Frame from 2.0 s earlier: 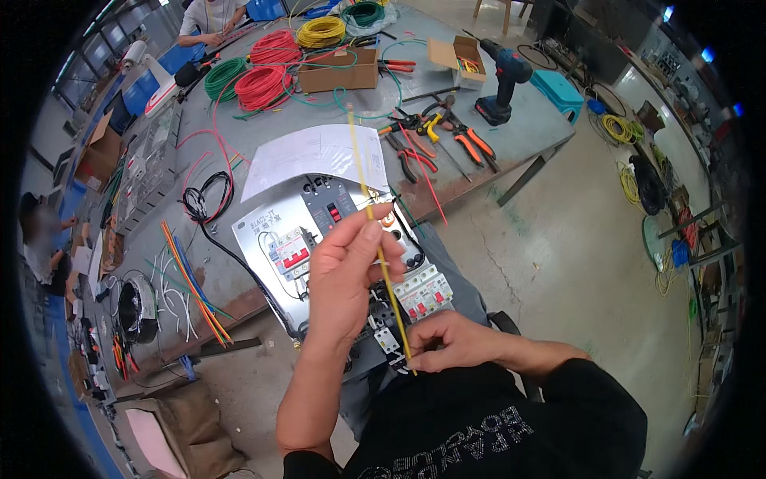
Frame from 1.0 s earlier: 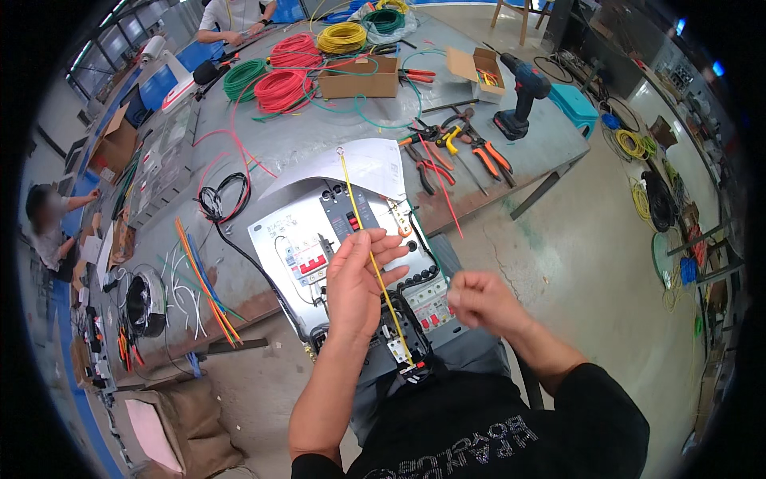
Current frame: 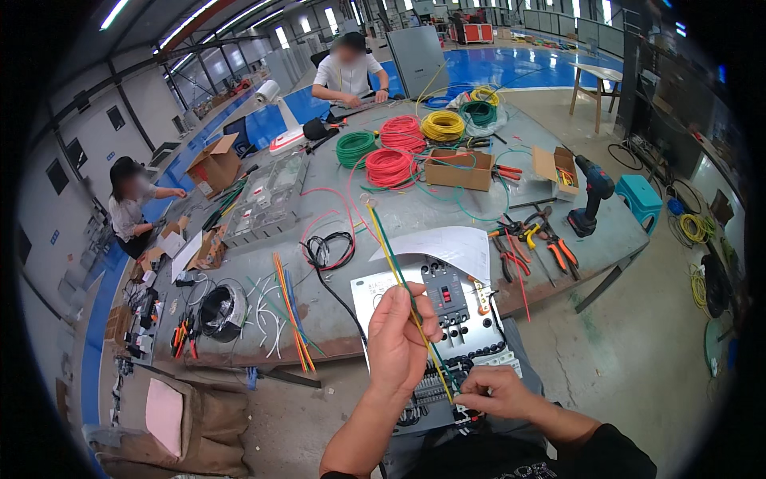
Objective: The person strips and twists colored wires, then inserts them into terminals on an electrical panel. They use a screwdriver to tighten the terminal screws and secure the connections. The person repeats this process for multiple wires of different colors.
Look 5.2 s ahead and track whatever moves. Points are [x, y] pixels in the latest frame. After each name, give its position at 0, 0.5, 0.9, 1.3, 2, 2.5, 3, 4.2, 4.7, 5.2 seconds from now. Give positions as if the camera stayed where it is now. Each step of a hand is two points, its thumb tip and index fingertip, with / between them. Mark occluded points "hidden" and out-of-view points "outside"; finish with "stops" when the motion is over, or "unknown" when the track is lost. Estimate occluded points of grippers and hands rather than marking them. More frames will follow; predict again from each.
yellow wire with ring end: [407, 299] [389, 289] [402, 289] [403, 289] [395, 288] [394, 287] [401, 289] [437, 325] [446, 333] [451, 345]
green wire with ring end: [410, 296] [392, 285] [410, 290] [414, 287] [401, 289] [401, 287] [412, 289] [456, 324] [464, 335] [467, 347]
red wire with ring end: [521, 277] [515, 273] [514, 276] [466, 268] [411, 289] [408, 289] [421, 288] [457, 324] [462, 339] [465, 345]
left hand: [395, 289]/[418, 286] [388, 297]/[408, 295] [411, 302]/[416, 298] [409, 299]/[419, 296] [398, 297]/[411, 295] [397, 296]/[410, 293] [405, 300]/[418, 299] [435, 334]/[443, 327] [438, 333]/[453, 322] [438, 319]/[457, 320]
right hand: [459, 402]/[467, 397] [518, 308]/[524, 321] [523, 314]/[527, 322] [469, 373]/[473, 370] [442, 388]/[452, 384] [440, 389]/[452, 384] [453, 357]/[451, 349] [450, 271]/[449, 272] [452, 277]/[449, 275] [455, 287]/[445, 252]

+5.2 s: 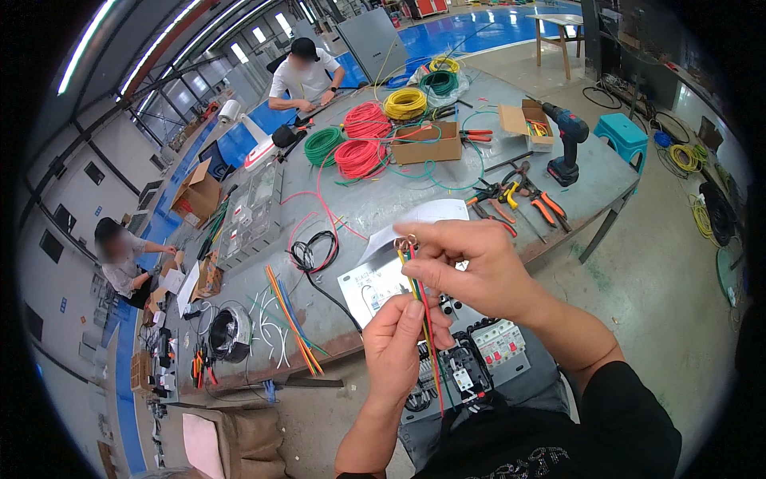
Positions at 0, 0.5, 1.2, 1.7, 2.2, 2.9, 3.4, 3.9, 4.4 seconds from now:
yellow wire with ring end: [426, 328] [421, 305] [422, 311] [427, 314] [431, 318] [425, 316] [424, 317] [424, 325] [424, 331]
green wire with ring end: [430, 331] [424, 303] [423, 291] [431, 305] [434, 308] [428, 311] [427, 312] [426, 318] [426, 326]
left hand: [410, 303]/[433, 300] [412, 315]/[439, 315] [414, 320]/[441, 323] [422, 325]/[445, 320] [424, 326]/[446, 325] [422, 326]/[441, 320] [419, 328]/[438, 323] [416, 335]/[438, 326] [413, 340]/[438, 342]
right hand: [416, 269]/[398, 236] [422, 269]/[406, 233] [433, 276]/[413, 248] [438, 276]/[417, 250] [442, 285]/[430, 261] [438, 291]/[425, 262] [440, 286]/[420, 256] [435, 284]/[412, 271] [433, 293]/[410, 278]

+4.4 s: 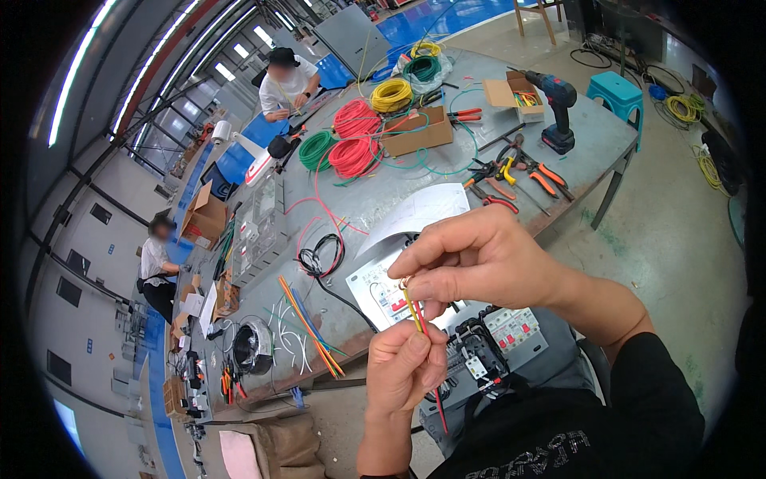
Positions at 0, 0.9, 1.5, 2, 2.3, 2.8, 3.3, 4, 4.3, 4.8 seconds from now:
yellow wire with ring end: [418, 326] [414, 306] [428, 306] [437, 301] [435, 314] [449, 306] [436, 338] [436, 344] [439, 347] [440, 353]
green wire with ring end: [419, 321] [417, 306] [432, 307] [442, 301] [439, 313] [453, 305] [437, 336] [438, 339] [441, 341] [442, 348]
red wire with ring end: [424, 326] [422, 302] [435, 303] [444, 296] [443, 308] [455, 302] [437, 340] [437, 342] [440, 344] [442, 350]
left hand: [411, 335]/[438, 335] [415, 317]/[430, 302] [427, 313]/[425, 302] [430, 316]/[424, 290] [429, 320]/[426, 294] [427, 329]/[431, 302] [422, 336]/[427, 313] [416, 344]/[427, 321] [421, 349]/[429, 328] [421, 352]/[430, 334]
right hand: [417, 289]/[394, 276] [412, 267]/[401, 283] [439, 278]/[439, 315] [450, 282]/[419, 308] [456, 282]/[429, 320] [461, 282]/[429, 322] [464, 291]/[442, 339] [470, 303]/[453, 349] [471, 311]/[455, 352] [473, 320]/[460, 356]

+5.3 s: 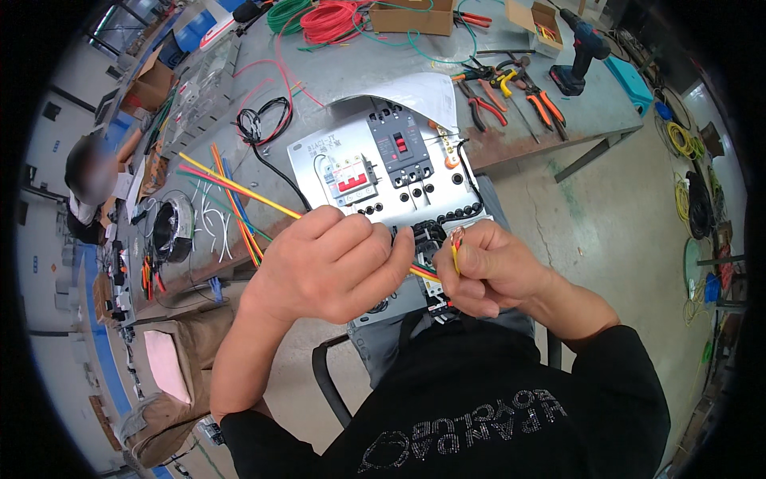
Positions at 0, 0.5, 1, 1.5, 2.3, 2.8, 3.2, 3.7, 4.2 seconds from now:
yellow wire with ring end: [415, 272] [332, 198] [413, 265] [416, 289] [420, 298] [422, 295] [426, 297] [426, 291] [406, 254]
green wire with ring end: [419, 266] [329, 199] [417, 261] [424, 283] [426, 289] [428, 283] [434, 280] [436, 269] [414, 251]
red wire with ring end: [418, 268] [330, 196] [418, 260] [429, 281] [430, 285] [432, 277] [440, 269] [437, 258] [414, 251]
left hand: [372, 258]/[396, 234] [388, 250]/[398, 233] [384, 253]/[407, 229] [390, 271]/[416, 253] [386, 282]/[409, 263] [391, 282]/[410, 263] [398, 289]/[414, 267] [407, 293]/[418, 262] [399, 255]/[404, 245]
right hand: [457, 246]/[447, 292] [444, 270]/[449, 314] [436, 243]/[449, 289] [445, 263]/[459, 312] [450, 264]/[464, 319] [456, 261]/[464, 317] [475, 271]/[470, 328] [468, 287]/[463, 324] [440, 265]/[418, 284]

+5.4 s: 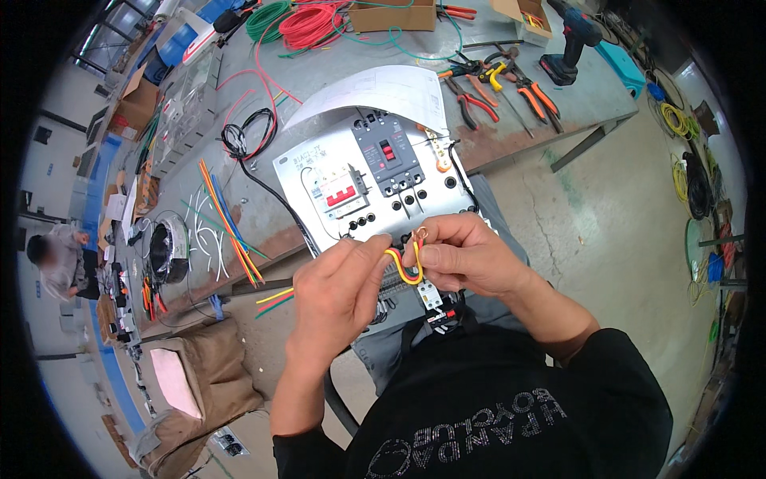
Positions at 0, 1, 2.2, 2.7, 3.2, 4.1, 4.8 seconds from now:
yellow wire with ring end: [391, 254] [317, 220] [281, 280] [229, 316] [217, 324] [374, 257] [447, 229]
green wire with ring end: [397, 249] [451, 68] [428, 64] stops
red wire with ring end: [395, 250] [446, 73] [448, 82] stops
small silver terminal screw: hidden hidden hidden [240, 203] [232, 207] [452, 264] [501, 240]
left hand: [382, 260]/[383, 239] [312, 226]/[308, 212] [342, 319]/[301, 280] [237, 351]/[231, 323] [229, 351]/[225, 325] [452, 290]/[440, 271] [504, 286]/[493, 255]
right hand: [417, 249]/[407, 262] [509, 87]/[498, 88] [314, 318]/[305, 309] [249, 203]/[247, 191] [233, 211]/[234, 206] [448, 286]/[443, 253] [485, 253]/[482, 227]

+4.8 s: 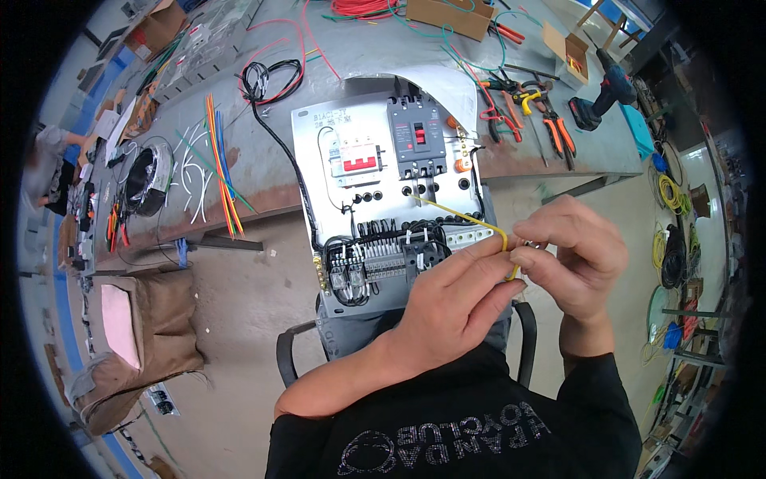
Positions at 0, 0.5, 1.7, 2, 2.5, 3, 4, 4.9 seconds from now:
yellow wire with ring end: [479, 222] [453, 211] [410, 192] [407, 190] [406, 190] [406, 193] [403, 202] [412, 202]
small silver terminal screw: [528, 244] hidden [405, 184] [406, 182] [404, 181] [403, 181] [404, 182] [410, 179]
yellow and black T-handle driver: [529, 102] [529, 102] [529, 102] [529, 102] [529, 102] [529, 102] [529, 102] [505, 163]
left hand: [514, 290]/[513, 257] [486, 265]/[487, 239] [411, 200]/[407, 209] [411, 199]/[406, 210] [411, 199]/[413, 201] [409, 198]/[410, 198] [403, 182]/[401, 202] [413, 183]/[411, 203]
right hand: [513, 252]/[520, 226] [482, 230]/[481, 206] [416, 187]/[411, 176] [415, 185]/[416, 177] [413, 187]/[416, 182] [413, 188]/[415, 184] [456, 161]/[457, 146] [471, 170]/[470, 159]

